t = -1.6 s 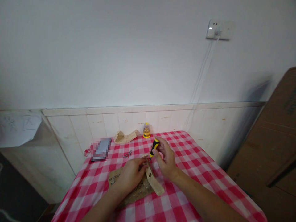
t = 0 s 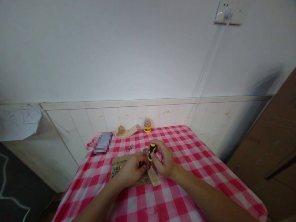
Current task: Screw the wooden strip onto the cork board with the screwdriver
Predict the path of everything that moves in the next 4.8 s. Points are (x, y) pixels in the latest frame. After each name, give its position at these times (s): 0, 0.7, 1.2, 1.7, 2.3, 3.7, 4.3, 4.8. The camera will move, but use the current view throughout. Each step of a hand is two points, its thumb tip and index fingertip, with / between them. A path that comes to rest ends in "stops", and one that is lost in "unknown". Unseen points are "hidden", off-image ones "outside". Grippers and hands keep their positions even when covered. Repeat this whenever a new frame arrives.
curved wooden strip: (152, 171) (152, 171) (152, 171) (152, 171) (152, 171) (147, 165) (155, 169) (155, 169)
left hand: (148, 165)/(150, 168) (146, 163)/(149, 166) (146, 162)/(149, 166) (146, 161)/(148, 165) (147, 161)/(150, 163) (136, 151)/(140, 150) (127, 152)/(130, 154) (124, 148)/(130, 147)

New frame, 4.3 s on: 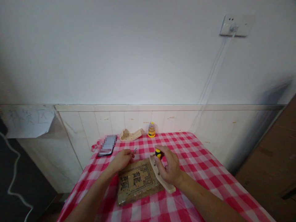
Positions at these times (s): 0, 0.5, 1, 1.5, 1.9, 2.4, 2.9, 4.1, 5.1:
printed cork board: (139, 180) (139, 180) (140, 178) (137, 171) stops
curved wooden strip: (160, 176) (160, 176) (159, 176) (155, 171) stops
left hand: (131, 157)/(134, 159) (128, 153)/(134, 151) (154, 195)/(156, 168) (148, 184)/(150, 165) (154, 168)/(156, 169) (154, 167)/(157, 171) (154, 167)/(156, 172) (154, 166)/(156, 171) (149, 166)/(154, 166)

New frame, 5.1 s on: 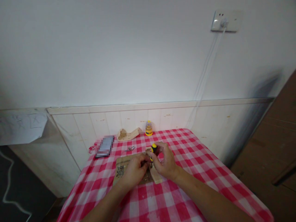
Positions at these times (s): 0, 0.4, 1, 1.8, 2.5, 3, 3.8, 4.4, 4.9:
left hand: (147, 164)/(152, 163) (149, 165)/(154, 169) (149, 165)/(154, 168) (150, 165)/(155, 168) (149, 164)/(154, 167) (148, 165)/(153, 168) (144, 159)/(148, 157) (145, 163)/(150, 162) (147, 162)/(150, 162)

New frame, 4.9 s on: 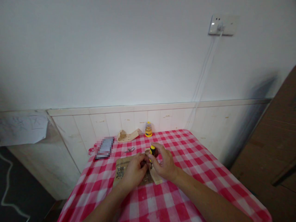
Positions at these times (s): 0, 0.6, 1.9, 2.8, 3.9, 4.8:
left hand: (147, 163)/(150, 163) (149, 164)/(150, 164) (146, 163)/(151, 152) (148, 164)/(152, 155) (147, 164)/(150, 157) (146, 165)/(149, 155)
right hand: (151, 154)/(151, 144) (149, 155)/(150, 145) (152, 153)/(151, 140) (153, 147)/(151, 135) (150, 149)/(146, 139) (149, 149)/(148, 138)

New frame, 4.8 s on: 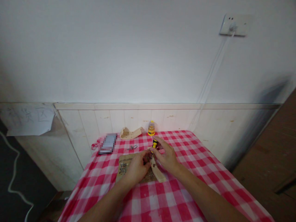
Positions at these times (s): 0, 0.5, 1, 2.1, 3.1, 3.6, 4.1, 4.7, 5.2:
left hand: (149, 164)/(152, 154) (149, 164)/(152, 153) (149, 163)/(153, 154) (147, 161)/(155, 158) (150, 156)/(153, 156) stops

